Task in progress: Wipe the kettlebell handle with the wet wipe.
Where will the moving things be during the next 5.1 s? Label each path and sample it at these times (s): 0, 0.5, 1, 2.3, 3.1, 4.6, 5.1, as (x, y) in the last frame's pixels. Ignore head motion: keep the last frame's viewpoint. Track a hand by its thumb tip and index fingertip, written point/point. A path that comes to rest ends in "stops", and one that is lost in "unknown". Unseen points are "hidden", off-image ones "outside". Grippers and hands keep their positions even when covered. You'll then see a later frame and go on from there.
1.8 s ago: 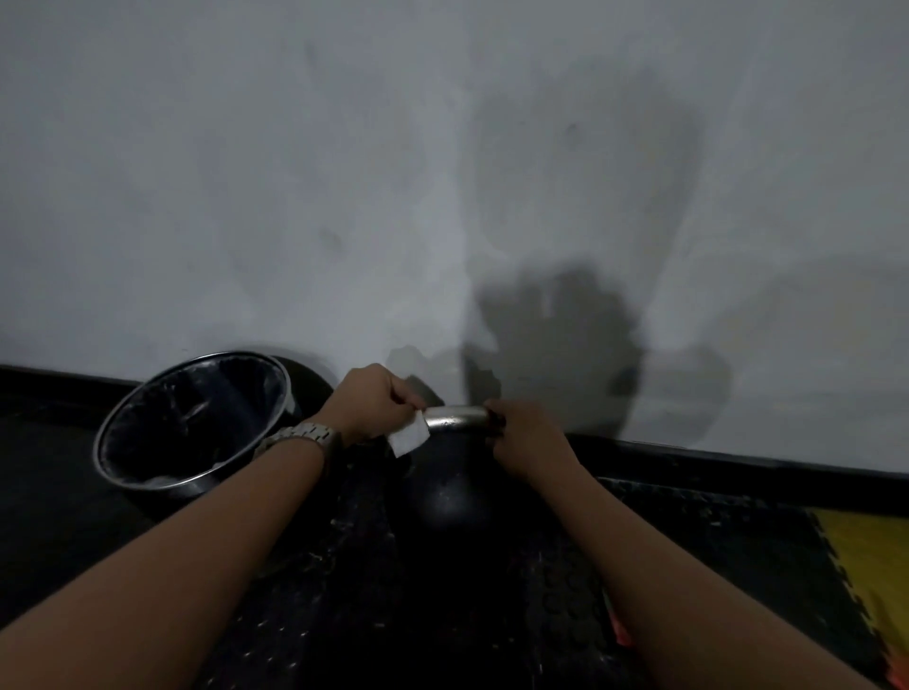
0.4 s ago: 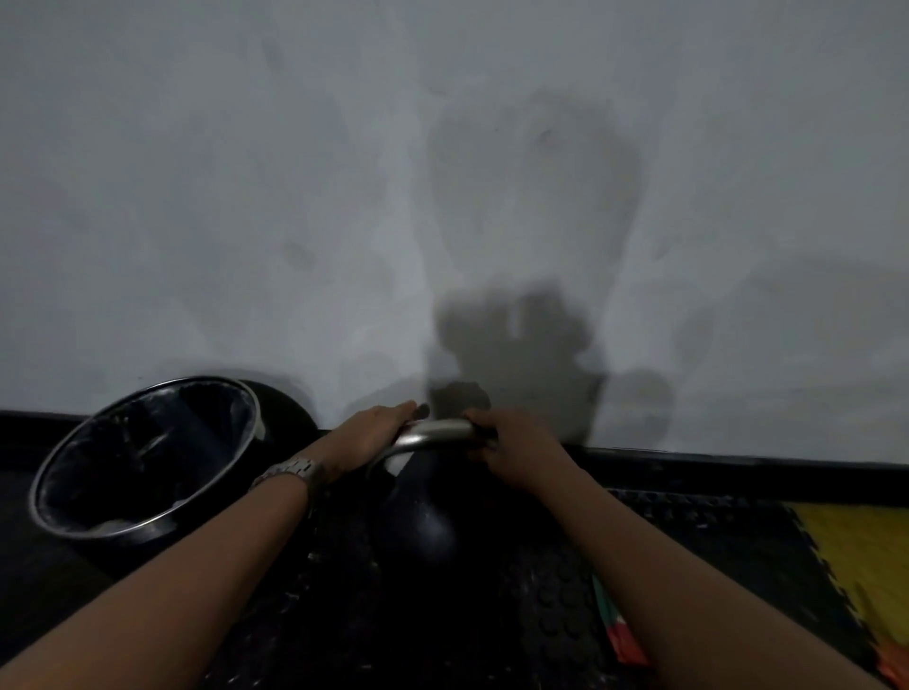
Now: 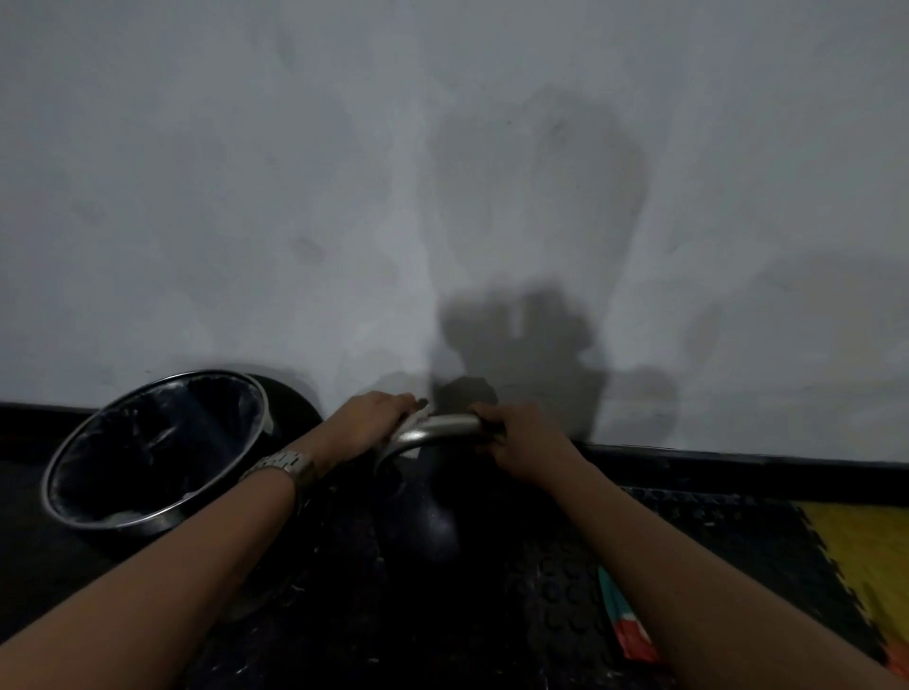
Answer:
white wet wipe: (411, 432) (388, 438) (411, 428) (418, 437) (423, 432) (410, 444) (403, 429)
left hand: (410, 405)/(416, 416) (389, 423)/(380, 441) (402, 397)/(416, 425) (430, 354)/(440, 434) (422, 445)/(411, 427) (416, 444)/(401, 429) (403, 413)/(387, 445)

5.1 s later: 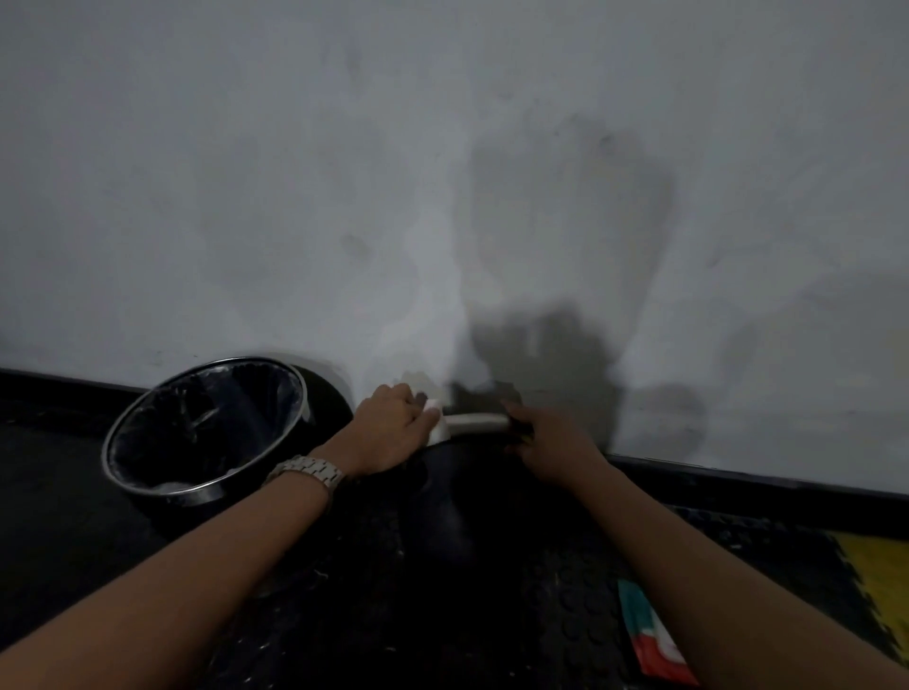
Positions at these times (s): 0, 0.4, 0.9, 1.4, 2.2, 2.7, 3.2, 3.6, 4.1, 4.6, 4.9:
white wet wipe: (435, 424) (441, 457) (457, 413) (454, 434) (441, 435) (461, 424) (442, 431) (443, 428) (463, 423) (458, 427) (446, 427)
left hand: (435, 408)/(419, 438) (446, 406)/(443, 426) (447, 404)/(446, 428) (465, 436)/(462, 416) (447, 438)/(442, 421) (457, 438)/(446, 425) (445, 444)/(451, 417) (444, 441)/(463, 419) (461, 430)/(461, 416) (464, 431)/(460, 415) (453, 433)/(452, 421)

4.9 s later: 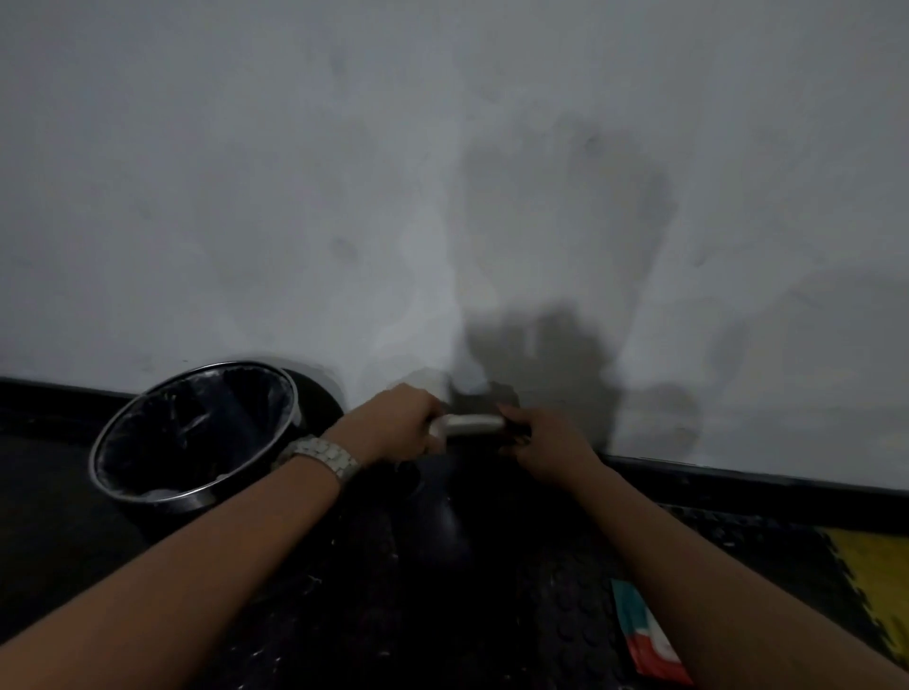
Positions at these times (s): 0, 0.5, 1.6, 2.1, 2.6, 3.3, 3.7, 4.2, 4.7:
white wet wipe: (438, 430) (450, 429) (448, 427) (440, 435) (450, 444) (449, 431) (458, 425) stops
left hand: (444, 436)/(444, 424) (455, 435)/(457, 416) (452, 440)/(453, 422) (451, 379)/(457, 389) (474, 385)/(474, 393) (458, 428)/(449, 419) (467, 432)/(446, 423) (459, 438)/(463, 425) (467, 424)/(459, 421)

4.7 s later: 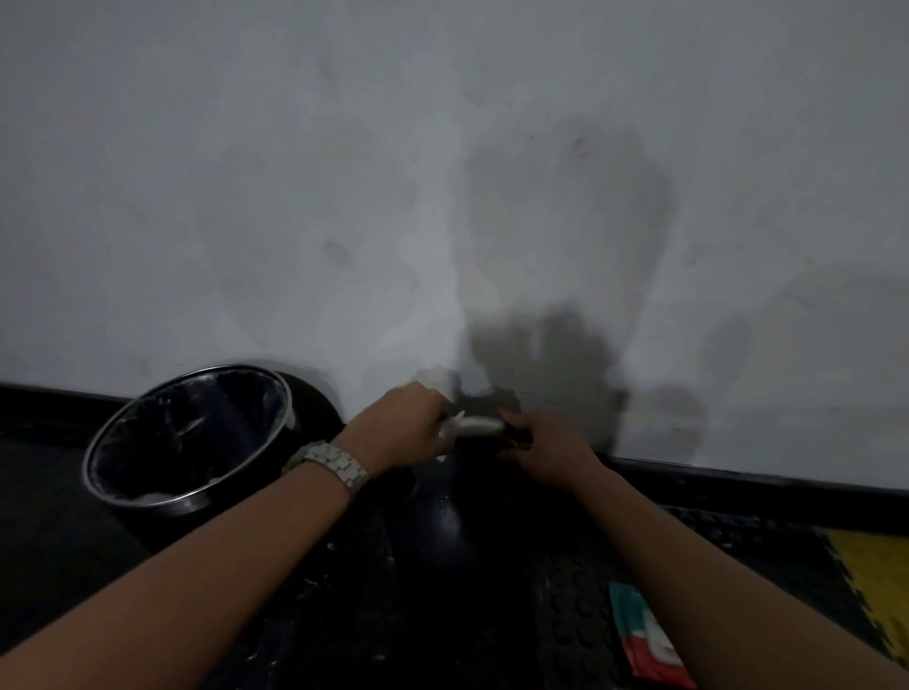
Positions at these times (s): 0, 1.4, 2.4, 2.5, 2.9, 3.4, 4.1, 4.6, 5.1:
white wet wipe: (450, 430) (446, 426) (448, 431) (448, 431) (434, 431) (476, 429) (456, 430) (470, 436) (460, 436)
left hand: (459, 426)/(452, 423) (455, 433)/(444, 418) (411, 482)/(420, 427) (383, 482)/(397, 438) (392, 474)/(393, 453) (390, 476)/(392, 456) stops
right hand: (502, 454)/(502, 409) (503, 457)/(499, 415) (510, 464)/(498, 422) (516, 459)/(496, 420) (446, 440)/(443, 419) (489, 412)/(482, 433) (477, 447)/(464, 427) (467, 408)/(464, 401) (447, 395)/(447, 382)

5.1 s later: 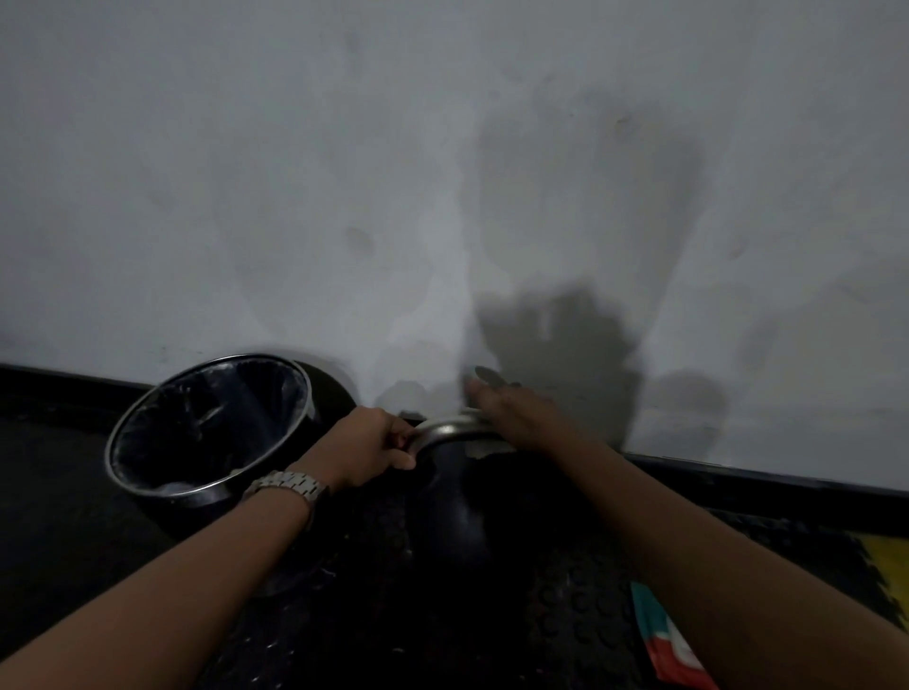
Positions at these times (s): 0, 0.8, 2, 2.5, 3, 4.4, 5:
white wet wipe: (483, 431) (468, 438) (492, 420) (497, 431) (518, 433) (501, 418) (471, 430)
right hand: (470, 389)/(469, 375) (461, 387)/(467, 389) (499, 411)/(521, 432) (513, 438)/(502, 412) (527, 444)/(509, 419) (506, 411)/(508, 436) (473, 414)/(483, 444)

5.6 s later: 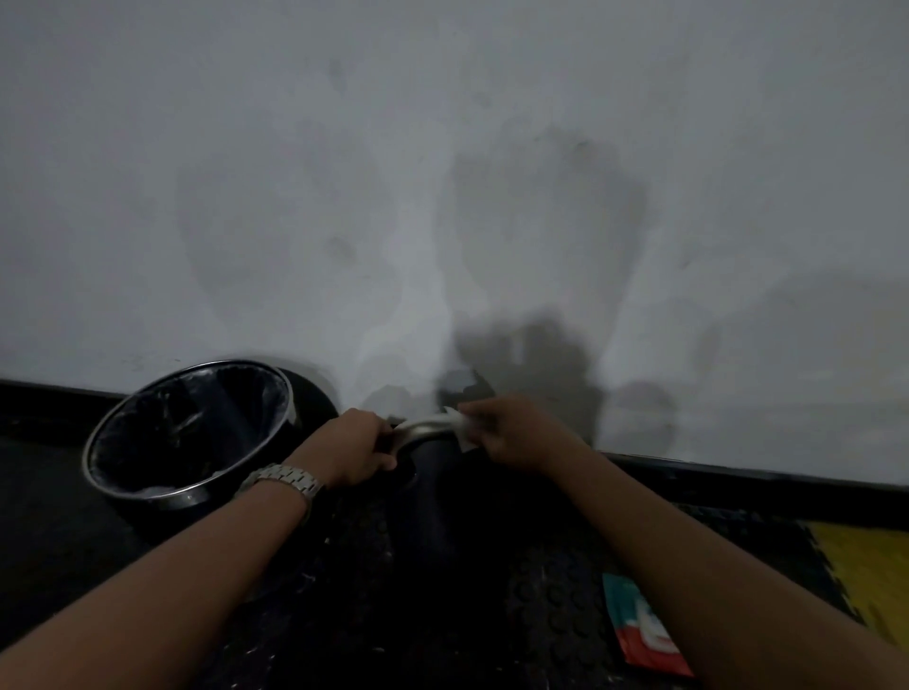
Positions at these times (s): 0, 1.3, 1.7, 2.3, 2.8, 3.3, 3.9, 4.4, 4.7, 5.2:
white wet wipe: (463, 428) (470, 427) (484, 427) (497, 427) (481, 416) (462, 431) (476, 427) (460, 420) (473, 418) (457, 422)
left hand: (396, 461)/(387, 449) (402, 456)/(394, 442) (404, 458)/(391, 447) (403, 461)/(390, 450) (402, 462)/(391, 449) (403, 460)/(395, 448) (403, 461)/(391, 451) (403, 461)/(397, 445) (404, 464)/(406, 442) (410, 465)/(414, 439)
right hand: (470, 430)/(460, 408) (483, 439)/(459, 417) (500, 438)/(484, 415) (511, 446)/(490, 417) (483, 404)/(478, 406) (450, 390)/(449, 392) (474, 400)/(469, 393) (464, 389)/(455, 388) (483, 406)/(471, 390) (463, 408)/(449, 390)

